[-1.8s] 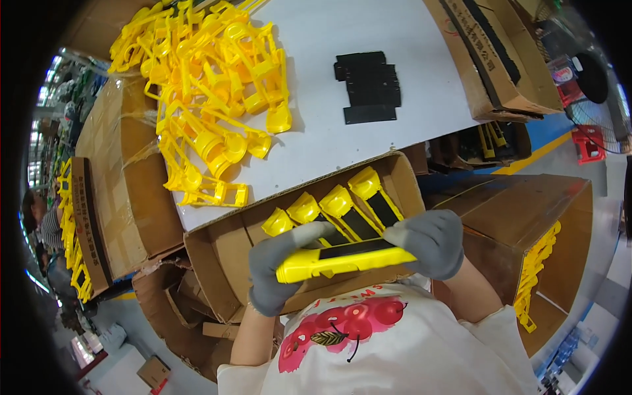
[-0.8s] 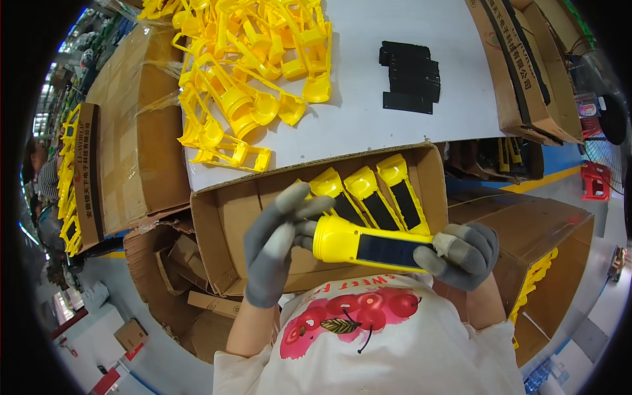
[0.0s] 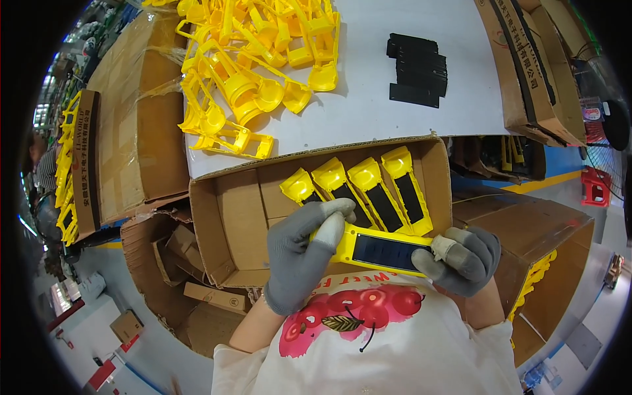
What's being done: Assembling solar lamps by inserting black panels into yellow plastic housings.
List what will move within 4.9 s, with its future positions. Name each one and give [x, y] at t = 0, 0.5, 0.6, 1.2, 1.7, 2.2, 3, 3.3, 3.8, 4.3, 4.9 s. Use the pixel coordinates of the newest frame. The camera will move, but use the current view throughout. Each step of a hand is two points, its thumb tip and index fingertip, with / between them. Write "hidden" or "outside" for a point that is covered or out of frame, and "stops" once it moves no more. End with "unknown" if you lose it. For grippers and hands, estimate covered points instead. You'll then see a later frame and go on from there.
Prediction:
yellow lamp housing: [375, 249] [376, 250] [376, 256] [372, 257] [375, 261] [382, 259] [322, 240] [344, 243] [357, 242] [375, 240] hidden
black solar panel: [391, 254] [396, 254] [394, 258] [389, 260] [393, 264] [396, 254] [327, 242] [340, 245] hidden hidden hidden
left hand: [337, 225]/[347, 207] [342, 244]/[352, 207] [345, 253]/[355, 213] [339, 256]/[353, 213] [320, 243]/[335, 184] [315, 277]/[351, 229] [290, 216]/[292, 224] [296, 171]/[298, 180] [296, 157]/[302, 167] [310, 157]/[316, 168] [415, 143]/[405, 153]
right hand: [419, 251]/[418, 258] [428, 251]/[421, 255] [428, 253]/[419, 256] [422, 254]/[416, 259] [425, 258]/[421, 261] [430, 252]/[424, 245] [363, 247]/[361, 230] [364, 248]/[358, 227] [370, 244]/[365, 227] [368, 249]/[360, 221] [396, 240]/[384, 217]

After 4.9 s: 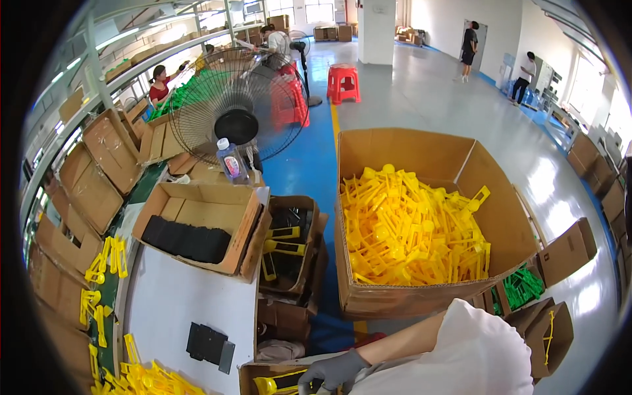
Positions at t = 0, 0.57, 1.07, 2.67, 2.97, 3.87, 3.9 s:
black solar panel: hidden hidden [346, 369] [319, 393] [315, 392] [302, 392] [302, 391]
left hand: [239, 394]/[251, 392] [261, 345]/[271, 346] [285, 313]/[290, 303] [404, 345]/[385, 335] outside outside outside
right hand: outside [337, 356]/[322, 350] [355, 352]/[351, 357] outside [302, 386]/[297, 383] stops

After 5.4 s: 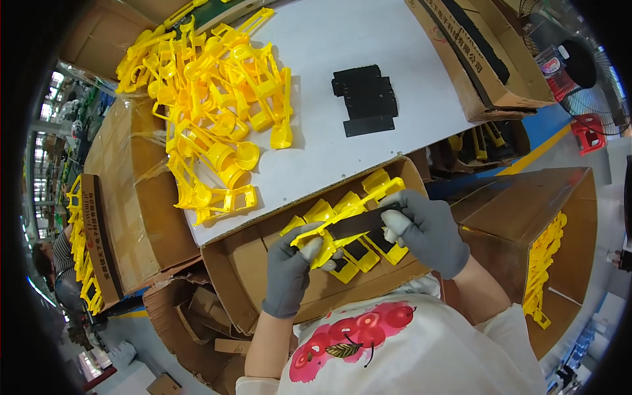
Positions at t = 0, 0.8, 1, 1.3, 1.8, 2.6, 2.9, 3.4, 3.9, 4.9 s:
black solar panel: [357, 224] [355, 237] [353, 263] [313, 269] [306, 266] stops
yellow lamp housing: [346, 217] [348, 235] [346, 258] [306, 269] stops
yellow lamp housing: hidden hidden hidden hidden hidden [172, 177] [325, 212] [342, 220] [336, 239] [286, 275]
black solar panel: hidden hidden hidden hidden [368, 128] [357, 181] [361, 220] [357, 222] [345, 241] [288, 276]
left hand: [316, 240]/[322, 224] [327, 250]/[329, 239] [326, 267]/[328, 256] [284, 276]/[287, 267] [267, 241]/[249, 235] [170, 209]/[165, 207] [285, 236]/[287, 219] [311, 242]/[315, 227] [316, 252]/[317, 239] [236, 244]/[222, 232]
right hand: [391, 215]/[387, 210] [383, 223]/[398, 199] [375, 251]/[377, 244] [366, 251]/[364, 225] [361, 132]/[357, 120] [380, 167]/[383, 167] [378, 211]/[371, 203] [368, 219]/[372, 210] [363, 222]/[376, 194] [368, 130]/[371, 116]

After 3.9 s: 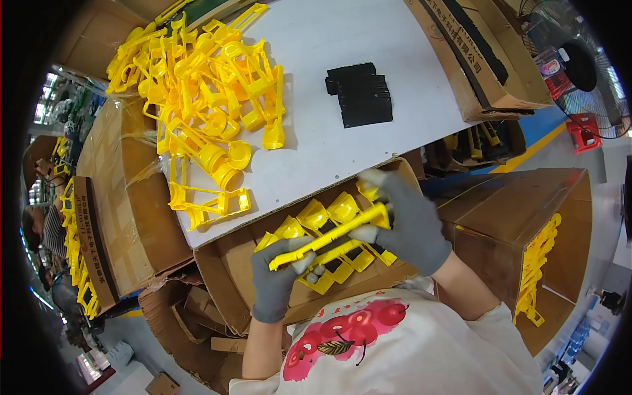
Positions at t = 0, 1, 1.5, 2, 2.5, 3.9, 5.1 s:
yellow lamp housing: [330, 240] [279, 277] stops
black solar panel: [339, 242] [273, 282] stops
yellow lamp housing: [197, 197] [197, 197] [191, 194] [292, 227] [324, 231] [249, 283] [246, 286]
black solar panel: hidden [365, 126] [384, 157] [343, 225] [340, 235] [250, 287] [253, 292]
left hand: [310, 255]/[310, 241] [228, 245]/[214, 234] [172, 200]/[167, 189] [257, 240]/[258, 223] [305, 253]/[308, 234] [233, 268]/[217, 258] [154, 205]/[147, 188]
right hand: [358, 226]/[371, 197] [363, 129]/[366, 114] [385, 152]/[389, 145] [365, 216]/[360, 203] [357, 224]/[360, 216] [390, 118]/[392, 100] [394, 163]/[402, 156]

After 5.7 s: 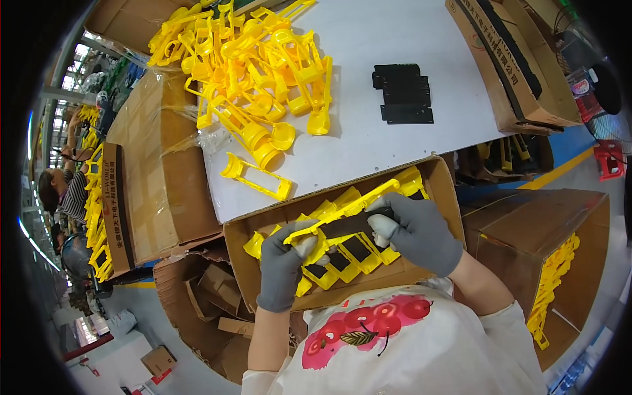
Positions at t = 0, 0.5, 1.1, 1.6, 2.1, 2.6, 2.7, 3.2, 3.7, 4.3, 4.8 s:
yellow lamp housing: [334, 257] [334, 257] [334, 257] [325, 244] [329, 252] [348, 251] stops
yellow lamp housing: [313, 267] [313, 267] [313, 267] [307, 258] [314, 250] [329, 252] stops
yellow lamp housing: [276, 263] [276, 263] [276, 263] [277, 264] [291, 251] stops
black solar panel: [282, 269] [282, 269] [282, 269] [283, 269] [295, 254] stops
yellow lamp housing: [341, 217] [352, 216] [273, 262] [250, 269] [267, 260] stops
black solar panel: [355, 225] [365, 219] [281, 263] [254, 273] [270, 263] stops
yellow lamp housing: [257, 178] [257, 178] [257, 178] [257, 178] [257, 178] [266, 177] [265, 179] [274, 192] [352, 210] [378, 224] [424, 223]
black solar panel: hidden hidden hidden hidden hidden hidden hidden [405, 105] [370, 214] [384, 229] [422, 228]
yellow housing with black panel: [355, 247] [355, 247] [355, 247] [342, 232] [358, 226] [366, 240] stops
yellow housing with black panel: [373, 234] [373, 234] [373, 234] [373, 234] [381, 218] [383, 224] stops
left hand: [311, 238]/[315, 222] [335, 235]/[334, 218] [255, 274]/[255, 262] [238, 263]/[232, 249] [254, 236]/[244, 226] [244, 177]/[235, 161] [241, 183]/[235, 173] [244, 215]/[245, 198] [325, 228]/[329, 210] [350, 241]/[353, 226] [397, 223]/[398, 216]
right hand: [376, 221]/[372, 214] [377, 221]/[394, 198] [366, 263]/[365, 236] [292, 284]/[271, 269] [309, 266]/[294, 244] [428, 123]/[430, 111] [426, 123]/[430, 108] [408, 120]/[407, 109] [390, 210]/[388, 199] [405, 220]/[416, 195] [454, 221]/[460, 197]

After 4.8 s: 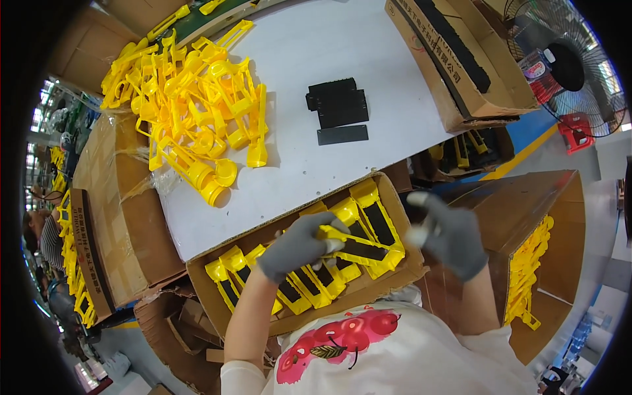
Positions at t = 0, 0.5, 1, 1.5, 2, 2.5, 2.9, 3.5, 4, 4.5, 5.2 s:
yellow lamp housing: [361, 249] [369, 247] [369, 247] [369, 247] [369, 247] [369, 247] [369, 247] [368, 254] [388, 236] [365, 237] [365, 237]
black solar panel: [364, 251] [378, 252] [378, 252] [378, 252] [378, 252] [378, 252] [378, 252] [380, 257] [392, 241] [370, 243] [370, 243]
yellow lamp housing: [188, 168] [190, 165] [192, 176] [295, 220] [309, 231] [320, 243] [334, 277] [315, 265] [350, 240] [333, 243] [333, 243]
black solar panel: [343, 134] [347, 136] [353, 138] [315, 224] [322, 238] [328, 245] [341, 277] [323, 260] [353, 239] [338, 247] [338, 247]
left hand: [344, 245]/[345, 237] [223, 175]/[208, 155] [199, 184]/[187, 160] [271, 246]/[275, 224] [291, 249]/[295, 235] [304, 262]/[304, 245] [320, 281]/[322, 271] [299, 268]/[301, 260] [335, 218]/[329, 206] [296, 175]/[281, 162] [258, 209]/[239, 181]
right hand: [402, 234]/[407, 208] [358, 142]/[363, 125] [362, 145]/[377, 137] [335, 215]/[334, 208] [338, 230]/[344, 222] [356, 228]/[365, 180] [362, 275]/[373, 265] [375, 244]/[380, 213] [397, 214]/[394, 191] [379, 142]/[384, 110] [358, 136]/[356, 107]

